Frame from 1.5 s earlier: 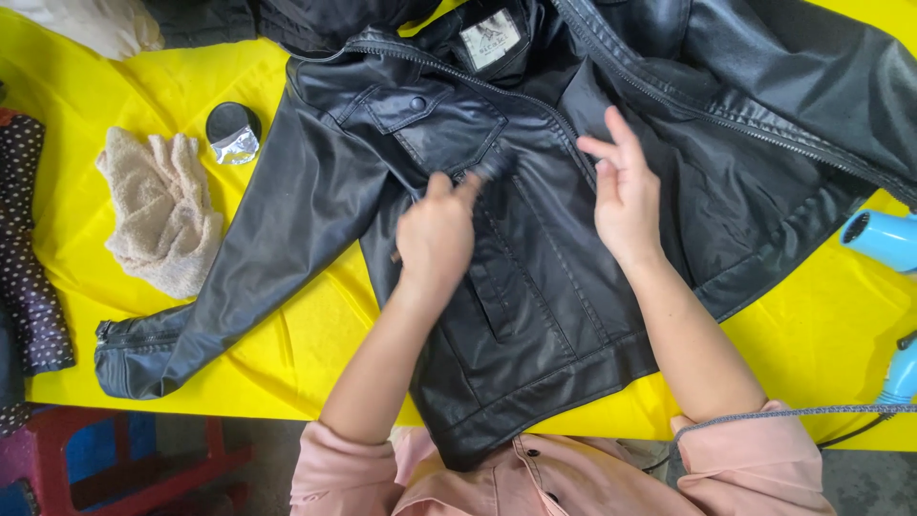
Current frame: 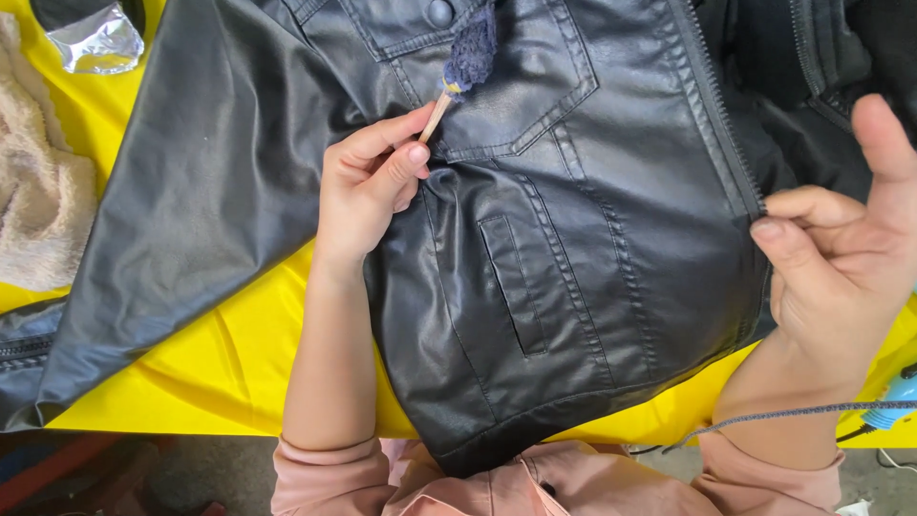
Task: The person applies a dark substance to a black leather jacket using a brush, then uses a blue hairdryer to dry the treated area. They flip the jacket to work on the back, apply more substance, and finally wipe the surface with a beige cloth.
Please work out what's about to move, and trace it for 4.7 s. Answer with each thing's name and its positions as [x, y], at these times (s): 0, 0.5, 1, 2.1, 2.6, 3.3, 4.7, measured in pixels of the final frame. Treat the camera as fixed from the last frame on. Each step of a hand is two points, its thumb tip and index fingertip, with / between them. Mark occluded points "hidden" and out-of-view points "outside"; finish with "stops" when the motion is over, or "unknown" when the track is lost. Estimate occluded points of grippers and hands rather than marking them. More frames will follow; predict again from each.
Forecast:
black leather jacket: [630, 158] [630, 165] [630, 167] [550, 151] stops
wooden-handled dauber brush: [446, 97] [446, 97] [445, 95] [502, 353] [513, 349] [431, 401] [263, 356]
left hand: [421, 149]/[427, 109] [422, 147]/[425, 106] [421, 147]/[424, 105] [446, 378]/[491, 348] [477, 372]/[500, 355] [397, 430]/[418, 408] [258, 389]/[249, 373]
right hand: [757, 215]/[877, 119] [765, 223]/[880, 131] [768, 224]/[880, 130] [597, 476]/[546, 431] [609, 454]/[569, 423] [776, 389]/[783, 366] outside

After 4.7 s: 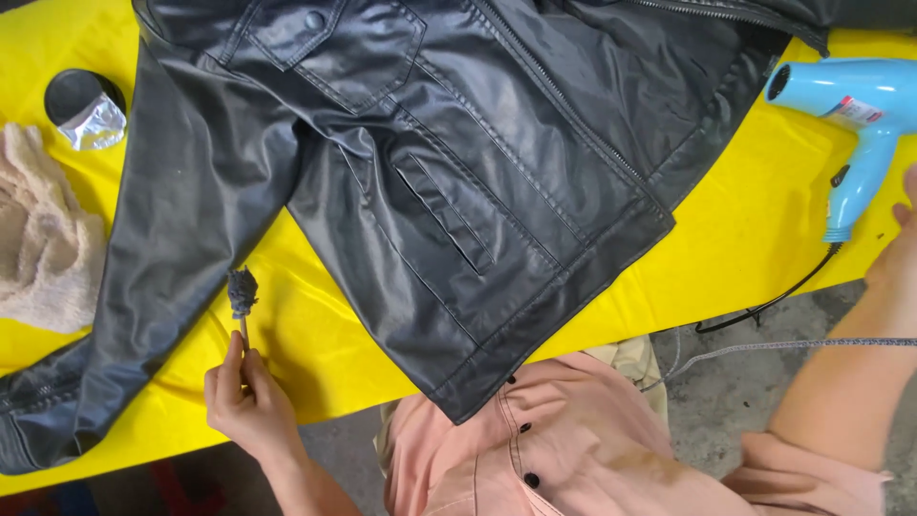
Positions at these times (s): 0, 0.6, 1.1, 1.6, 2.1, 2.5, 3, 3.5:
blue hairdryer: [867, 107] [837, 96] [718, 113] [674, 143] [702, 228] [666, 249] [667, 254] [621, 283]
right hand: [904, 163]/outside [842, 176]/[847, 174] [734, 206]/[746, 160] [699, 232]/[696, 241] [733, 296]/[761, 295] [714, 304]/[720, 292] [706, 328]/[708, 318] [682, 334]/[685, 322]

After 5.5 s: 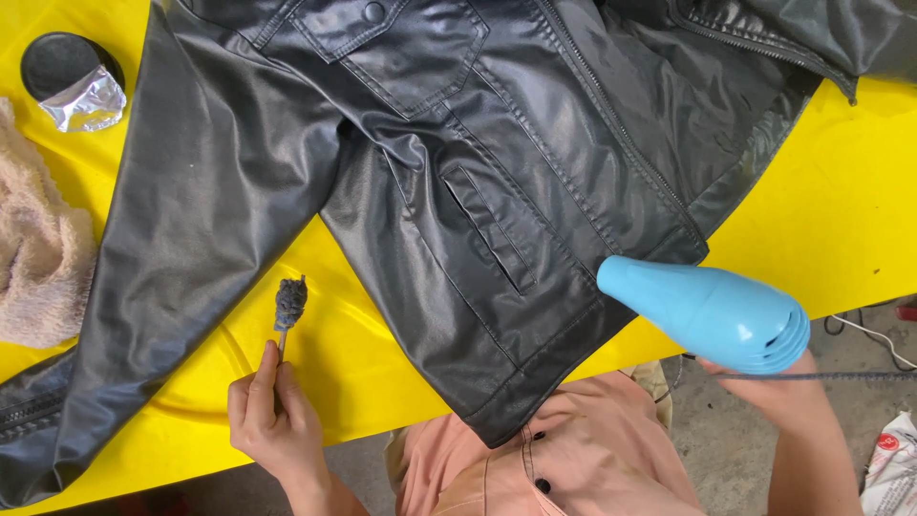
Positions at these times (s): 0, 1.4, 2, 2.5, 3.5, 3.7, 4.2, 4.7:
blue hairdryer: [712, 315] [693, 277] [715, 255] [699, 252] [691, 230] [641, 253] [638, 240] [614, 225]
right hand: [708, 364]/[724, 329] [689, 317]/[701, 292] [679, 313]/[689, 293] [679, 304]/[688, 290] [665, 295]/[673, 281] [641, 307]/[652, 304] [636, 298]/[642, 288] [611, 283]/[622, 270]

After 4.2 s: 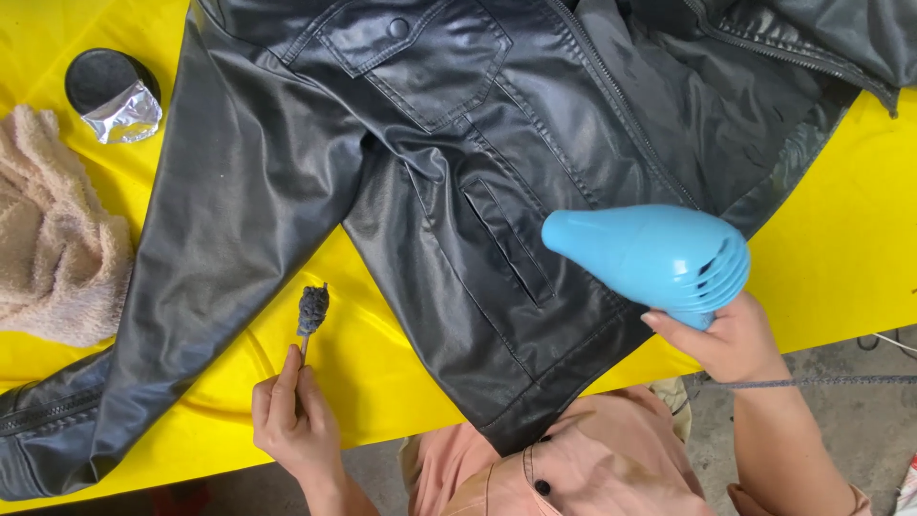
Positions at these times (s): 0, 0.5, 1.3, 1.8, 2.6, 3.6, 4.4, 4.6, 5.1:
blue hairdryer: [656, 258] [631, 243] [696, 168] [674, 169] [640, 130] [615, 114] [619, 209] [650, 228] [673, 296]
right hand: [653, 318]/[660, 307] [627, 303]/[639, 290] [656, 249]/[674, 227] [644, 251]/[667, 226] [607, 216]/[632, 186] [590, 200]/[616, 155] [617, 282]/[634, 248] [642, 298]/[650, 282] [676, 355]/[682, 335]

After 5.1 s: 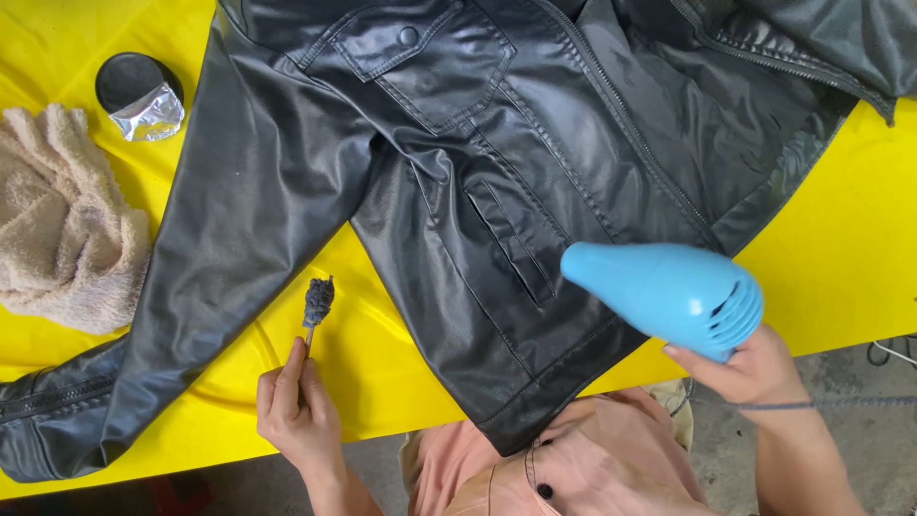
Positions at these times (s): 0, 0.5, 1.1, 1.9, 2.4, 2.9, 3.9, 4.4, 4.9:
blue hairdryer: [671, 295] [709, 342] [705, 328] [672, 291] [711, 259] [706, 194] [648, 99] [601, 120] [588, 163]
right hand: [674, 353]/[680, 334] [724, 385]/[739, 323] [703, 385]/[698, 357] [668, 344]/[682, 313] [684, 320]/[693, 310] [671, 264]/[682, 260] [622, 188]/[647, 143] [590, 206]/[611, 160] [591, 241]/[610, 198]

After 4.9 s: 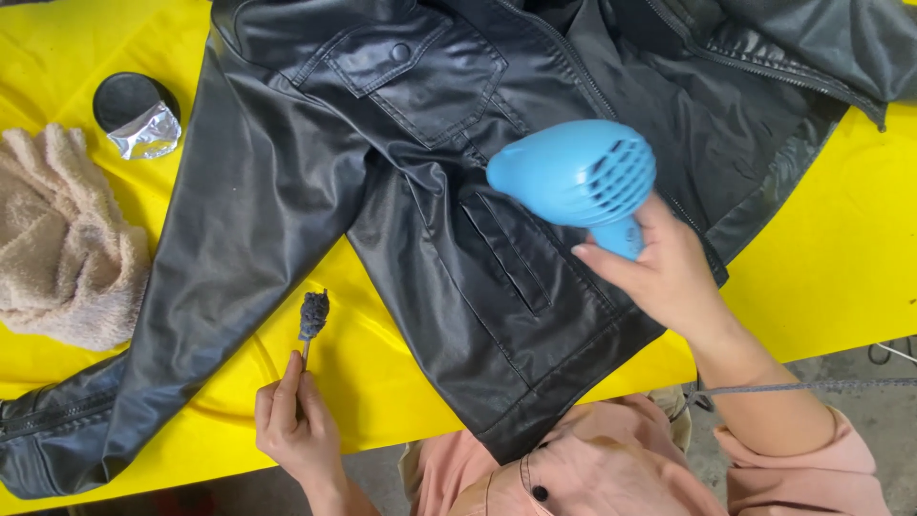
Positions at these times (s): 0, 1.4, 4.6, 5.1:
black leather jacket: [516, 151] [516, 151] hidden [459, 233]
wooden-handled dauber brush: [307, 345] [306, 347] [252, 439] [320, 437]
blue hairdryer: [579, 176] [726, 244] hidden hidden
left hand: [301, 374]/[292, 358] [302, 377]/[292, 360] [236, 456]/[246, 435] [343, 447]/[307, 428]
right hand: [584, 254]/[602, 211] [702, 311]/[699, 299] unknown

